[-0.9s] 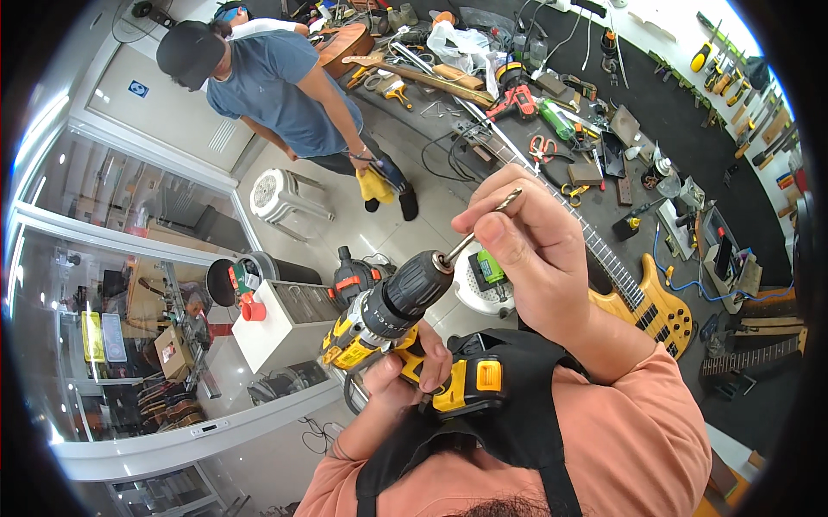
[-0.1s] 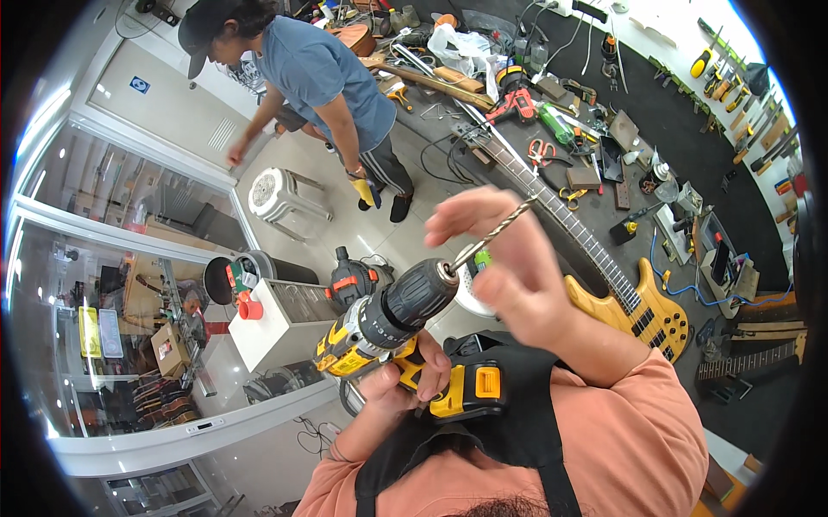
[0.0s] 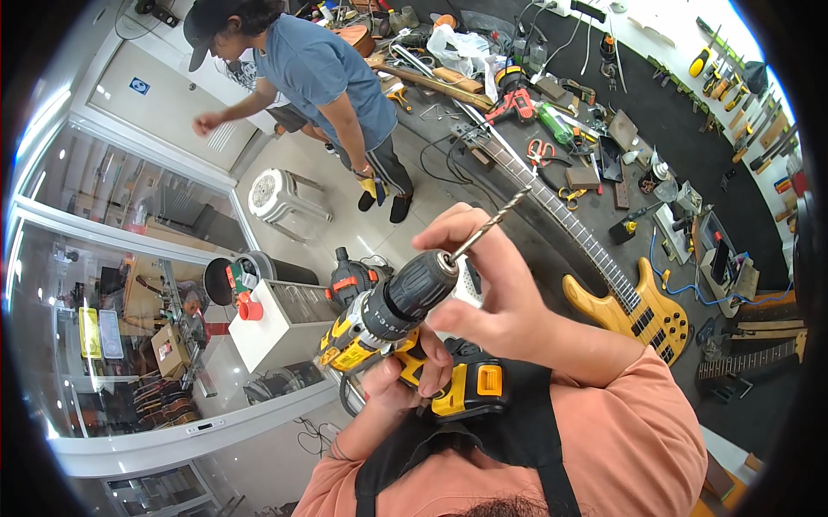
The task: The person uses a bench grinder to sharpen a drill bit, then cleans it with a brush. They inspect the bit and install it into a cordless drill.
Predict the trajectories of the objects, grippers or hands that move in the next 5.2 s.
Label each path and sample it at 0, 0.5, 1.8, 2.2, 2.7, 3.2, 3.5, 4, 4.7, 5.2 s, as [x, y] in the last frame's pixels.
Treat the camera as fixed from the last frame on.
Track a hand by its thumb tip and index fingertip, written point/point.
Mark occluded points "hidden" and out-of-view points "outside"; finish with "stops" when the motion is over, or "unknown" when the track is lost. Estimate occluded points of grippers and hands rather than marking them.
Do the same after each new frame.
yellow and black cordless drill: [382, 331] [375, 323] [380, 315] [381, 317] [383, 314] [381, 314] [383, 315] [384, 313] [378, 314] [386, 317]
metal twist drill bit: [493, 222] [457, 210] [461, 203] [466, 205] [467, 203] [460, 201] [468, 206] [469, 206] [451, 201] [474, 202]
left hand: [375, 367]/[436, 346] [368, 352]/[418, 319] [367, 349]/[420, 326] [366, 350]/[422, 323] [367, 346]/[424, 323] [367, 346]/[416, 315] [368, 345]/[423, 324] [369, 343]/[427, 331] [365, 347]/[417, 334] [383, 351]/[423, 320]
right hand: [432, 309]/[422, 231] [426, 282]/[405, 216] [415, 287]/[414, 205] [476, 210]/[457, 191] [458, 230]/[453, 195] [450, 259]/[420, 196] [476, 209]/[454, 194] [466, 245]/[428, 195] [404, 278]/[373, 241] [390, 270]/[383, 235]

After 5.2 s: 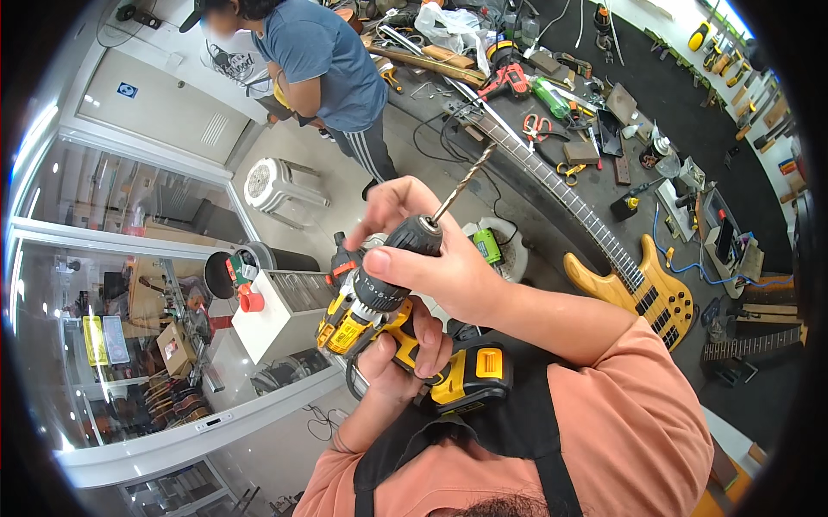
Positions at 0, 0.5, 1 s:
yellow and black cordless drill: [373, 308] [382, 316] [400, 316]
left hand: [372, 343]/[415, 308] [407, 342]/[428, 342] [412, 334]/[434, 343]
right hand: [371, 260]/[366, 222] [370, 257]/[390, 273] [371, 257]/[400, 272]

